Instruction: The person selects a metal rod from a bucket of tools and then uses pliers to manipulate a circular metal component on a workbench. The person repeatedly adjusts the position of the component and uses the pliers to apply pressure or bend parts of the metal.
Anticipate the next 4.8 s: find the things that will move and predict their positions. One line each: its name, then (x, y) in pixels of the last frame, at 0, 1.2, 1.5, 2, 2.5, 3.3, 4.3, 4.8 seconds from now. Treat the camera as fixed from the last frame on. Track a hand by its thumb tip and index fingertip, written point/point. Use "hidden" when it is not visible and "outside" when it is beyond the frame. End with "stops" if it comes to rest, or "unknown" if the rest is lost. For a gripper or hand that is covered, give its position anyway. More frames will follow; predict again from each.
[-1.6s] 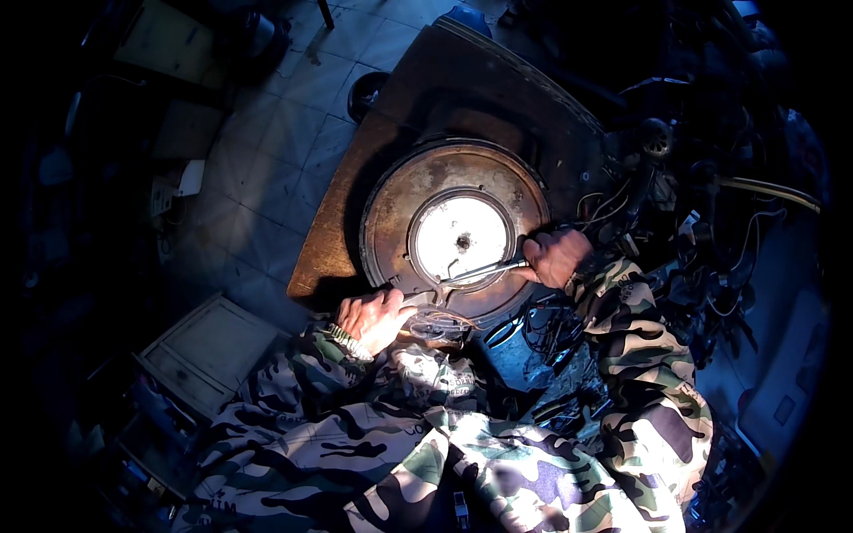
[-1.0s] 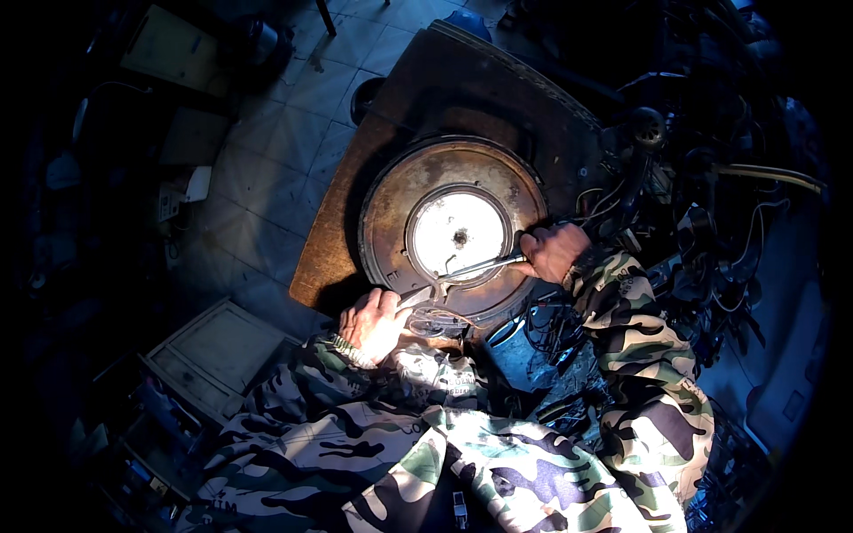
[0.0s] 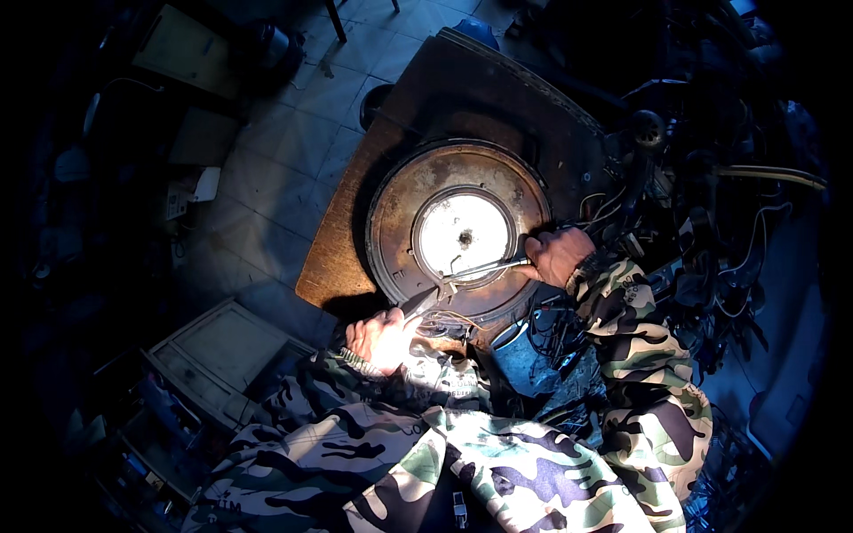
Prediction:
metal rod tool: (493, 266) (480, 281) (486, 267) (484, 277) (484, 265) (481, 270) (487, 264) (487, 265)
right hand: (515, 269)/(535, 248) (509, 289)/(526, 282) (512, 274)/(536, 255) (513, 286)/(536, 268) (508, 269)/(530, 252) (506, 276)/(532, 260) (507, 271)/(529, 253) (508, 271)/(529, 253)

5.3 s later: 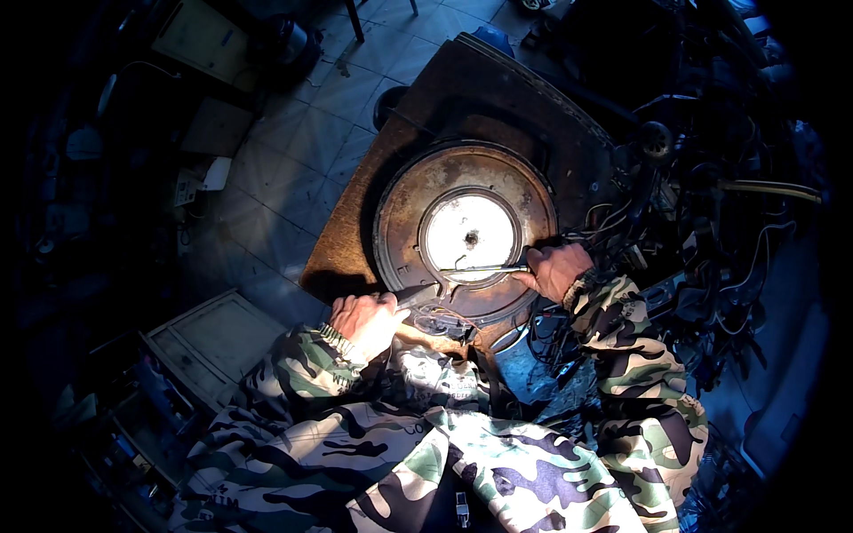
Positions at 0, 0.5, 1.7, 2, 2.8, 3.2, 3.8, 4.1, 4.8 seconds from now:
metal rod tool: (494, 269) (493, 270) (481, 285) (490, 275) (482, 280) (488, 273) (488, 269) (478, 275) (486, 274)
right hand: (516, 277)/(539, 262) (516, 278)/(538, 262) (507, 304)/(532, 295) (515, 287)/(542, 278) (506, 297)/(528, 282) (510, 287)/(536, 276) (511, 278)/(536, 265) (504, 291)/(532, 295) (509, 285)/(537, 277)

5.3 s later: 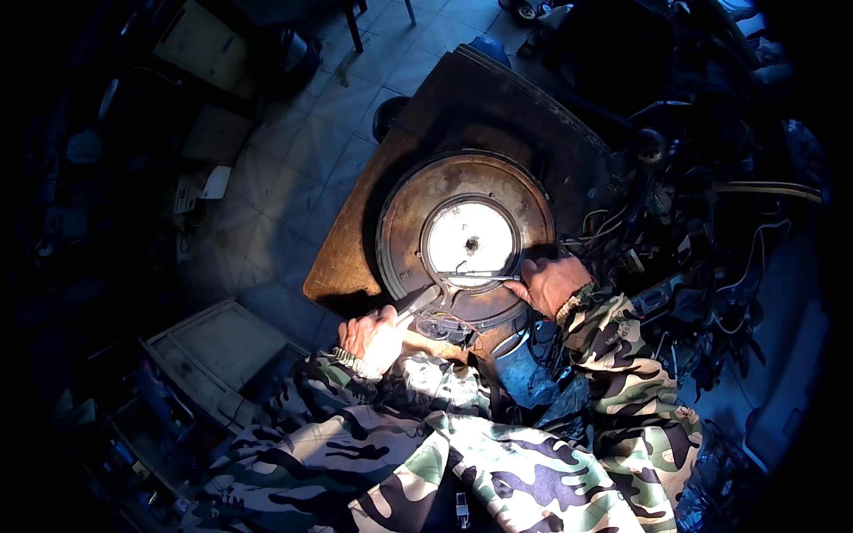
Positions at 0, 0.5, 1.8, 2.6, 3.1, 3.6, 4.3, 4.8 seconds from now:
metal rod tool: (486, 277) (485, 281) (481, 297) (479, 293) (477, 293) (489, 277) (479, 293) (484, 290)
right hand: (512, 286)/(536, 276) (510, 300)/(534, 284) (517, 329)/(523, 306) (511, 329)/(519, 308) (508, 325)/(516, 322) (518, 287)/(534, 279) (502, 316)/(519, 321) (512, 309)/(529, 297)

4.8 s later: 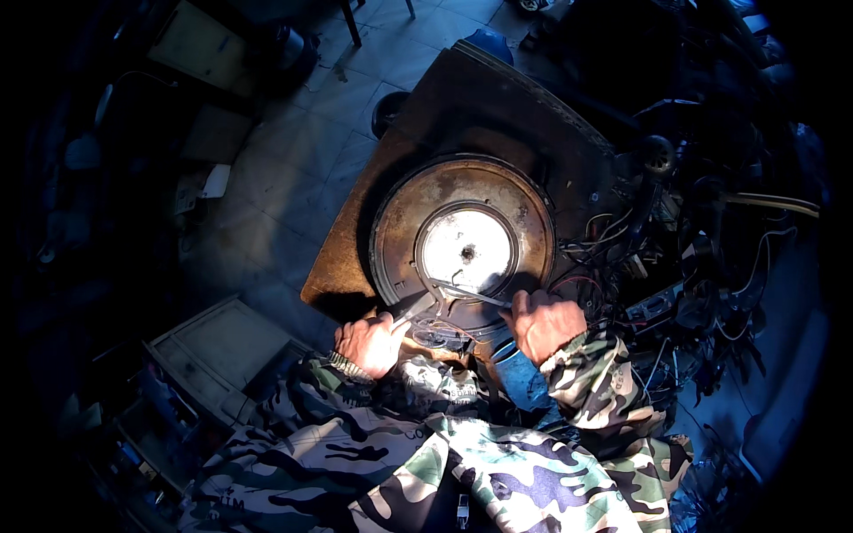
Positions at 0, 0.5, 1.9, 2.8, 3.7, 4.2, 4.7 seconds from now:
metal rod tool: (478, 297) (482, 291) (482, 288) (473, 290) (472, 297) (479, 277) (485, 282)
left hand: (406, 329)/(385, 326) (399, 324)/(380, 318) (393, 319)/(373, 315) (391, 326)/(374, 307) (401, 326)/(381, 316) (396, 323)/(379, 305) (394, 320)/(378, 303)
right hand: (507, 316)/(525, 305) (507, 304)/(528, 299) (509, 303)/(529, 295) (500, 304)/(520, 299) (508, 312)/(526, 326) (508, 288)/(525, 279) (516, 296)/(540, 292)

